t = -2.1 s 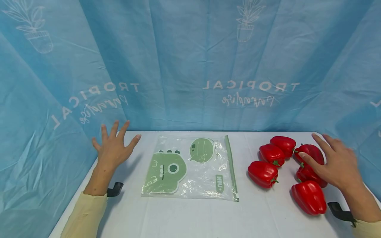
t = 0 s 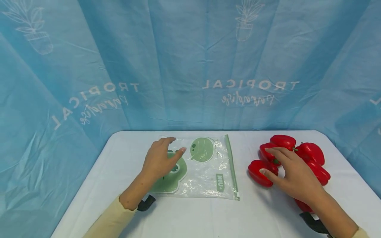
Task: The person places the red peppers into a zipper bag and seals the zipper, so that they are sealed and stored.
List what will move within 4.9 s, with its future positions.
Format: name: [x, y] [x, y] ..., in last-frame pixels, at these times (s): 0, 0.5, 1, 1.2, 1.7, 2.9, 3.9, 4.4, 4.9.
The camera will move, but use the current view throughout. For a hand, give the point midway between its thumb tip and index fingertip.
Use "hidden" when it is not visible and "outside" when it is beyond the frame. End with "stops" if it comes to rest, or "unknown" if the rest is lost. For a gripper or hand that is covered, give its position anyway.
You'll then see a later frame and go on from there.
red bell pepper: [263, 173] [263, 173] [263, 173] [263, 173] [261, 171] [256, 168] [234, 157] [219, 151] [211, 149]
left hand: [176, 144] [205, 154] [223, 158] [226, 160] [227, 160] [221, 157] [224, 156] [221, 153] [219, 151]
right hand: [260, 165] [257, 169] [256, 171] [255, 172] [254, 174] [251, 170] [233, 159] [219, 152] [216, 151]

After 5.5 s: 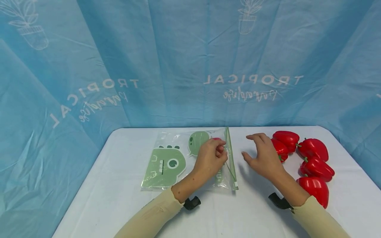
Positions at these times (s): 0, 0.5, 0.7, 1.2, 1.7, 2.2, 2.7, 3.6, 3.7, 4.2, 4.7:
red bell pepper: [276, 150] [274, 150] [274, 149] [270, 149] [263, 147] [254, 147] [247, 150] [233, 148] [230, 147] [222, 146] [216, 144]
right hand: [241, 147] [266, 150] [267, 151] [265, 153] [260, 151] [253, 150] [246, 152] [231, 149] [229, 149] [223, 147] [219, 144]

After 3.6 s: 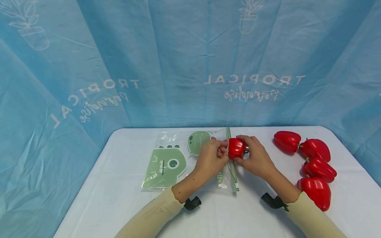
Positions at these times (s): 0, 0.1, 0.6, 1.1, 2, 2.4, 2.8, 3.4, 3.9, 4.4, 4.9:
red bell pepper: [233, 148] [231, 148] [222, 147] [216, 144] [212, 145] stops
red bell pepper: [287, 141] [287, 141] [287, 141] [287, 141] [287, 141] [287, 141] [286, 141] [274, 140] [264, 142] [251, 146] [242, 150]
right hand: [232, 150] [230, 149] [224, 147] [219, 144] [250, 133] [267, 133] [272, 141] [268, 141] [259, 142] [247, 146] [237, 149]

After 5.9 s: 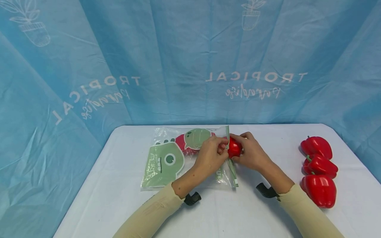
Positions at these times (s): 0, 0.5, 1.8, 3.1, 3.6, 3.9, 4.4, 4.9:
red bell pepper: [231, 147] [225, 144] [217, 140] stops
right hand: [228, 146] [224, 145] [223, 145] [237, 156] [257, 168] [275, 174] [298, 187] [301, 197]

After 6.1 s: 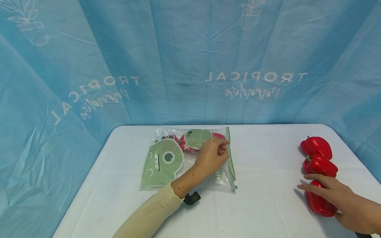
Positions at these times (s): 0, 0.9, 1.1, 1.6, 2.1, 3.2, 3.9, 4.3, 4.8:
red bell pepper: [322, 198] [304, 188] [297, 183] [276, 170] [259, 163] [233, 154] [226, 157] [222, 158] [217, 159]
right hand: [307, 206] [293, 191] [285, 187] [265, 173] [251, 163] [226, 153] [225, 156] [223, 158] [219, 157]

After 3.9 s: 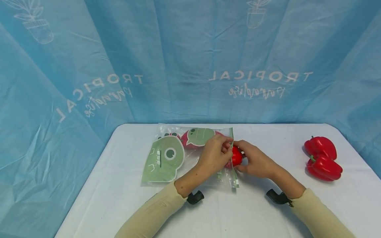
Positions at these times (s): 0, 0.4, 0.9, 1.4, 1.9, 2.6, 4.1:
red bell pepper: [230, 157] [226, 158] [220, 158] [209, 157] stops
right hand: [228, 155] [226, 157] [222, 157] [220, 157] [226, 158] [255, 165] [312, 170]

